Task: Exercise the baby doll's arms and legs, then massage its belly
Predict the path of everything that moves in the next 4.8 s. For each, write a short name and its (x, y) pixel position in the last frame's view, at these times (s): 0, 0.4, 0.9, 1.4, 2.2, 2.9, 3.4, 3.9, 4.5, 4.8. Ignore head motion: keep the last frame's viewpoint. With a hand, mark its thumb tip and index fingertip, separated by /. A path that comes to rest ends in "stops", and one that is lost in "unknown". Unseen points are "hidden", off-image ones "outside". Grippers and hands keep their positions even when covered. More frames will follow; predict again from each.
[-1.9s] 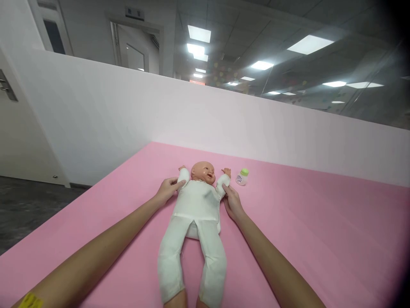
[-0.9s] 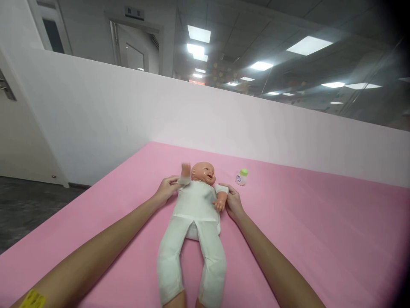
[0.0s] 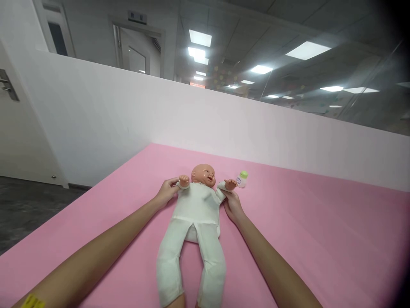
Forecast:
baby doll with white cloth body: (197, 212) (196, 209) (195, 211) (202, 208) (196, 204) (189, 199) (194, 196) (198, 200) (194, 203) (193, 203)
left hand: (186, 185)/(187, 183) (186, 183)/(185, 185) (180, 179)/(178, 187) unknown
right hand: (221, 188)/(222, 181) (223, 185)/(223, 184) (221, 184)/(219, 187) (223, 187)/(224, 190) (225, 188)/(227, 186) (224, 181)/(224, 179) (224, 181)/(224, 179) (223, 185)/(226, 181) (222, 189)/(223, 187) (220, 193)/(221, 186)

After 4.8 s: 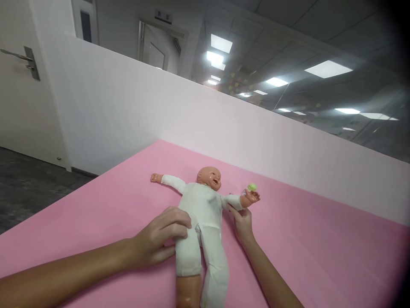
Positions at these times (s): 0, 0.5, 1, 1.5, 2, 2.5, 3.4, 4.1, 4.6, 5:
left hand: (181, 238)/(187, 240) (196, 212)/(207, 203) (195, 210)/(207, 202) (194, 216)/(205, 208) (192, 220)/(206, 215) (189, 214)/(195, 199) (189, 229)/(199, 224) (195, 230)/(211, 223) (198, 231)/(211, 220) (198, 232)/(206, 226)

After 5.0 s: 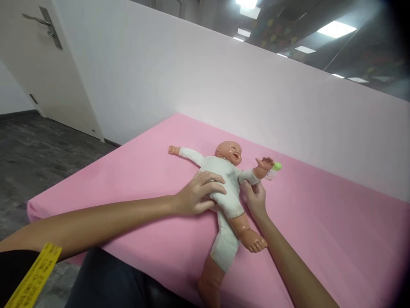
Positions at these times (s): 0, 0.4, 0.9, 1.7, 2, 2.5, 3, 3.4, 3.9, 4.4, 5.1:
left hand: (215, 198)/(224, 194) (212, 193)/(226, 187) (212, 188)/(225, 187) (210, 189)/(224, 189) (211, 187)/(227, 186) (211, 187)/(228, 186) (213, 187)/(227, 186) (213, 184)/(225, 181) (215, 186)/(224, 182) (213, 185)/(225, 182) (214, 189)/(224, 186)

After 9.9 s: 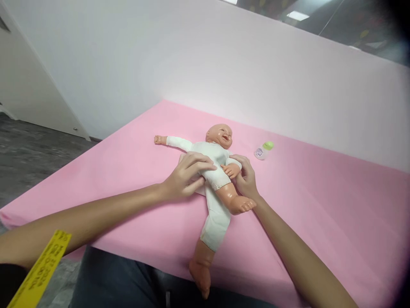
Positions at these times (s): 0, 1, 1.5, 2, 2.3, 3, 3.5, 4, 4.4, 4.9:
left hand: (204, 176)/(215, 171) (200, 174)/(213, 170) (199, 175)/(213, 167) (195, 172)/(209, 167) (194, 172)/(209, 168) (194, 171)/(208, 166) (194, 173)/(208, 169) (194, 175)/(208, 173) (194, 172)/(208, 166) (194, 171)/(210, 166)

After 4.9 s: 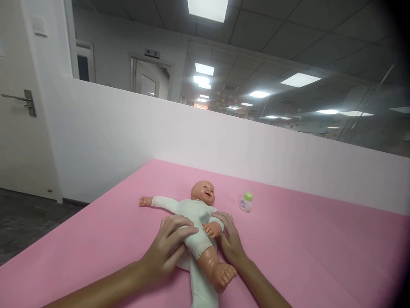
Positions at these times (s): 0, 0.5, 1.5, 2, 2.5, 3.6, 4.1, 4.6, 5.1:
left hand: (181, 240)/(196, 233) (181, 239)/(196, 232) (177, 246)/(188, 233) (182, 252)/(190, 234) (185, 239)/(193, 237) (187, 236)/(195, 230) (193, 239)/(195, 229) (190, 237)/(195, 230) (182, 236)/(198, 221)
right hand: (218, 227)/(213, 217) (218, 226)/(213, 217) (219, 226)/(216, 215) (222, 229)/(216, 215) (227, 231)/(216, 218) (221, 229)/(223, 216) unknown

